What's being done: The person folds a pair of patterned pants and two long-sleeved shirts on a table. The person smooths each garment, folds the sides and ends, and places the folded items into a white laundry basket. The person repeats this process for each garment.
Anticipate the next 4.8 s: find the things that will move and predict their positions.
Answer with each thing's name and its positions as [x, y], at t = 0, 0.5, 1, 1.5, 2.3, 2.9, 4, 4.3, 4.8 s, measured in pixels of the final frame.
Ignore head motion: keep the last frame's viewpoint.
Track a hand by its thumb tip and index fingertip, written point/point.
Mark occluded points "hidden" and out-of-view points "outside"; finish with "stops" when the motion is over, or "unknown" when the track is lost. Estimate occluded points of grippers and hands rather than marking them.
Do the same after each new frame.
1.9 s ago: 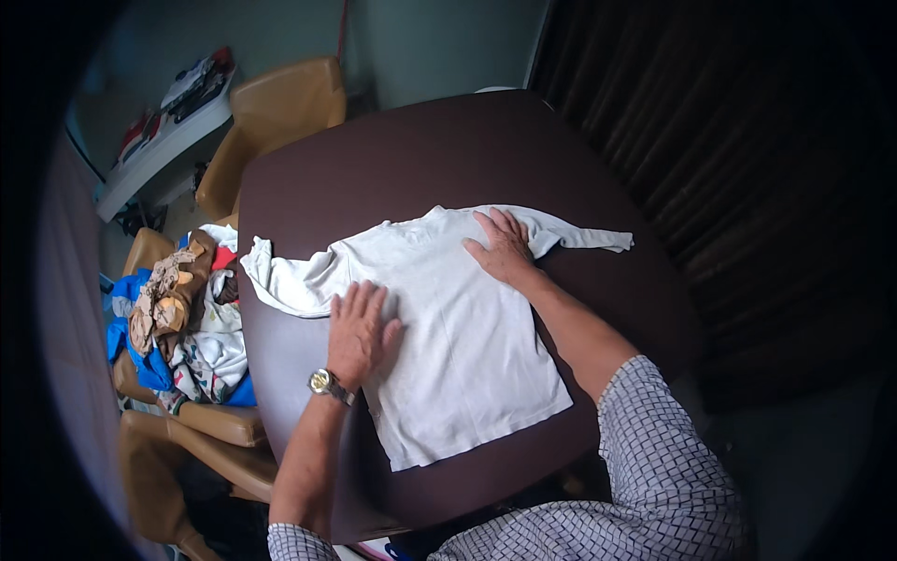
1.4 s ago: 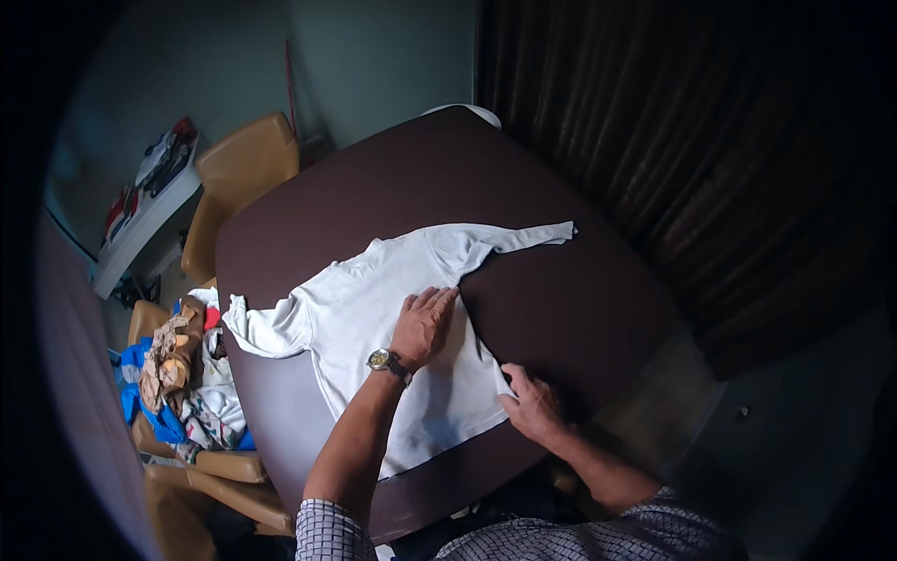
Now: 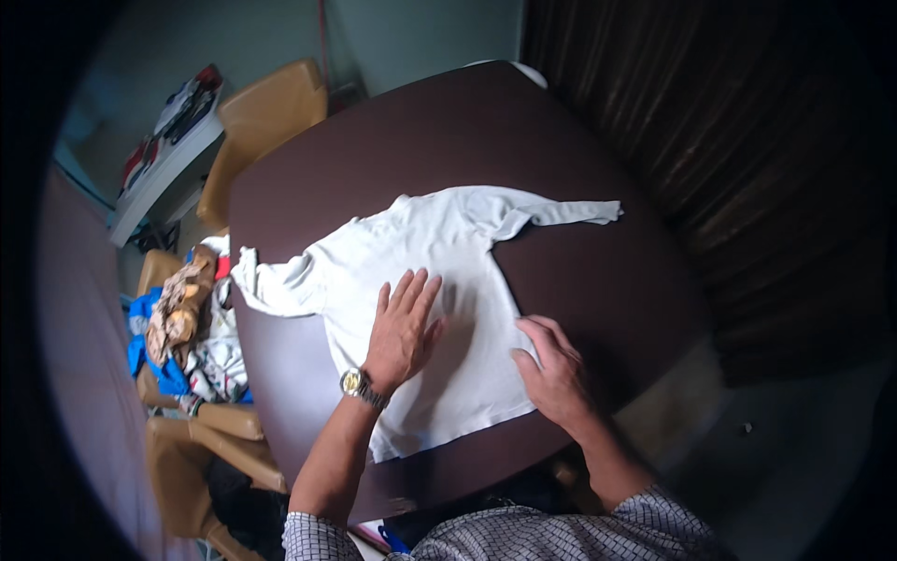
left hand: [438, 323]/[437, 279] [383, 462]/[367, 445] [381, 449]/[372, 451] [383, 457]/[377, 467] [370, 460]/[369, 463] [361, 451]/[364, 452] [430, 414]/[423, 411] [413, 388]/[409, 384] [411, 382]/[407, 379]
right hand: [514, 354]/[518, 322] [453, 357]/[444, 327] [461, 341]/[450, 314] [464, 335]/[454, 310] [423, 415]/[418, 408] [482, 410]/[478, 407] [470, 377]/[474, 371] [469, 392]/[462, 388] [466, 397]/[461, 394]

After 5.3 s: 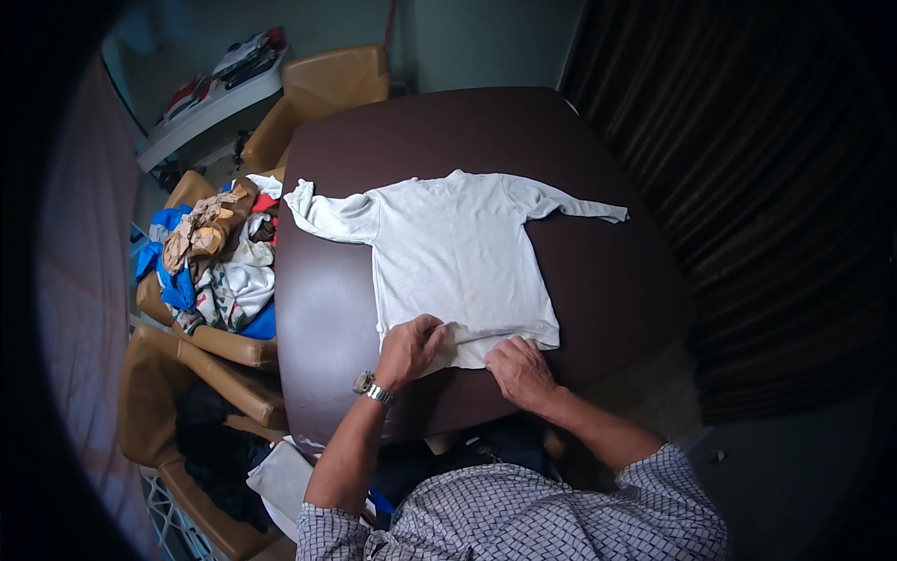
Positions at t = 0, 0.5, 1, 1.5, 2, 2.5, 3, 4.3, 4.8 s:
left hand: [444, 331]/[438, 330] [420, 371]/[409, 344] [394, 378]/[390, 364] [383, 383]/[378, 370] [439, 373]/[437, 359] [435, 361]/[436, 347] [456, 351]/[435, 313] [448, 352]/[428, 315] unknown
right hand: [492, 366]/[491, 363] [531, 353]/[526, 344] [559, 336]/[562, 324] [566, 341]/[568, 327] [517, 346]/[514, 339] [515, 326]/[511, 315] [488, 330]/[497, 297] [569, 336]/[567, 331] [562, 337]/[559, 331]

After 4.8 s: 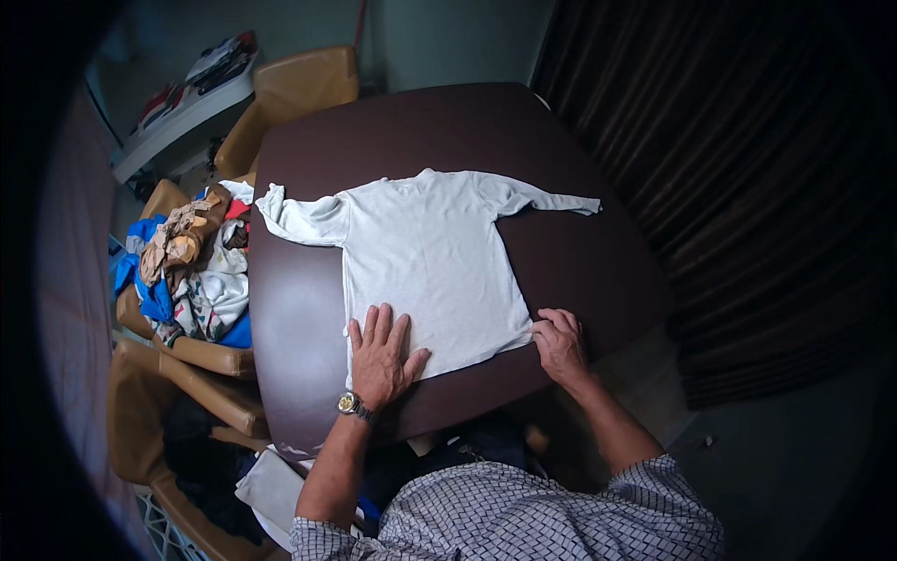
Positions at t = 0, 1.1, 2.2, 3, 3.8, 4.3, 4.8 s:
right hand: [538, 333]/[534, 327] [469, 321]/[476, 286] [366, 245]/[370, 215] [411, 212]/[422, 187] [487, 211]/[503, 190] [346, 243]/[338, 223] [286, 227]/[292, 218]

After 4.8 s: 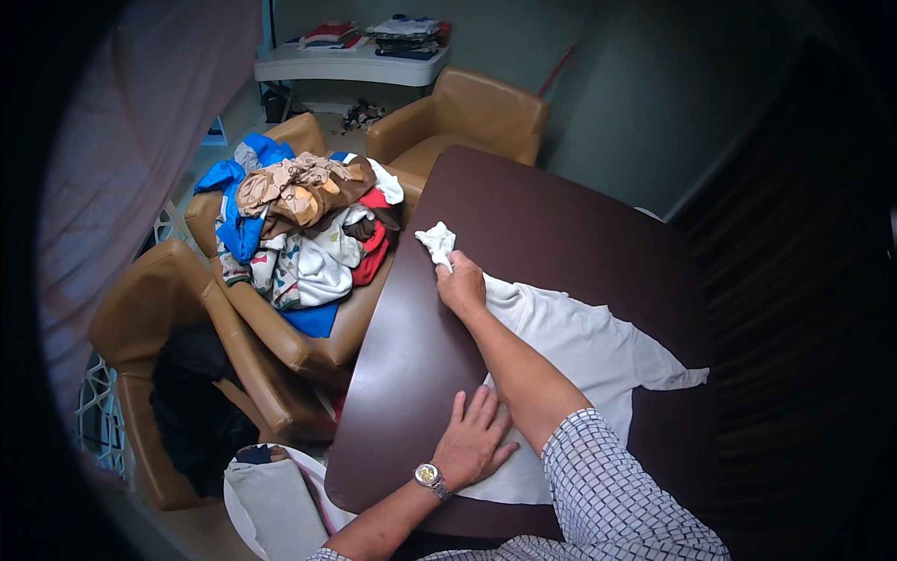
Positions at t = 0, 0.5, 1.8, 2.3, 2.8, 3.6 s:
white long-sleeved shirt: [561, 376] [560, 396] [577, 402] [566, 398] stops
left hand: [512, 442]/[506, 403] [468, 476]/[455, 455] [515, 480]/[514, 461] [503, 478]/[509, 461] [529, 473]/[536, 441] [515, 485]/[514, 445]
right hand: [438, 267]/[447, 262] [464, 239]/[468, 239] [541, 305]/[550, 295] [534, 275]/[542, 281] [535, 307]/[543, 287] [509, 326]/[525, 302]

